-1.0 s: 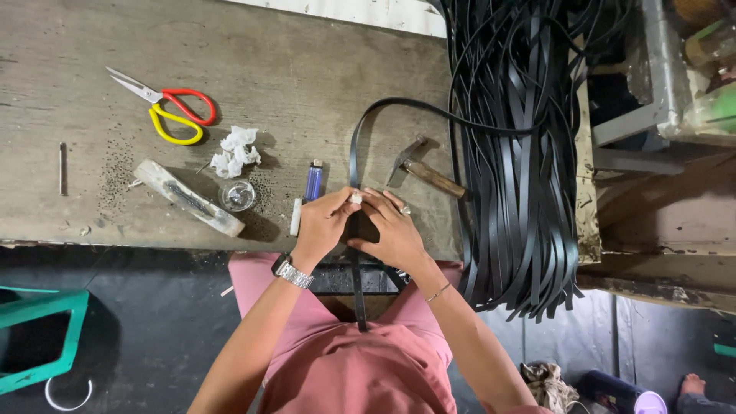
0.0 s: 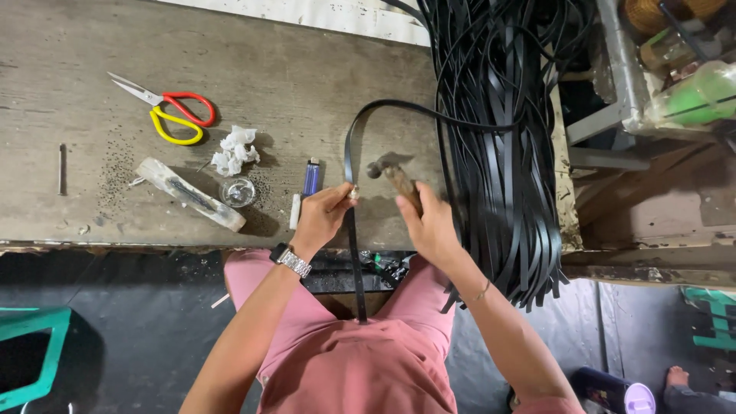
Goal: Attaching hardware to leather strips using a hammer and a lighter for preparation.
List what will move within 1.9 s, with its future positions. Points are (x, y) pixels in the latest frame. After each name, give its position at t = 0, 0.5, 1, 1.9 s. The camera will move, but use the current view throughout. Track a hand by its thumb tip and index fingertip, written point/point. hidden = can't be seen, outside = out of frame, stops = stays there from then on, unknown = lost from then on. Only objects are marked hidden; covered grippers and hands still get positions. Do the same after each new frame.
thin metal punch with white wrapping: (352, 193) (353, 196) (351, 196) (307, 234)
left hand: (356, 199)/(355, 187) (356, 199)/(354, 188) (357, 198)/(354, 185) (306, 235)/(304, 222)
right hand: (395, 201)/(410, 188) (384, 208)/(399, 200) (403, 188)/(415, 174) (374, 212)/(370, 197)

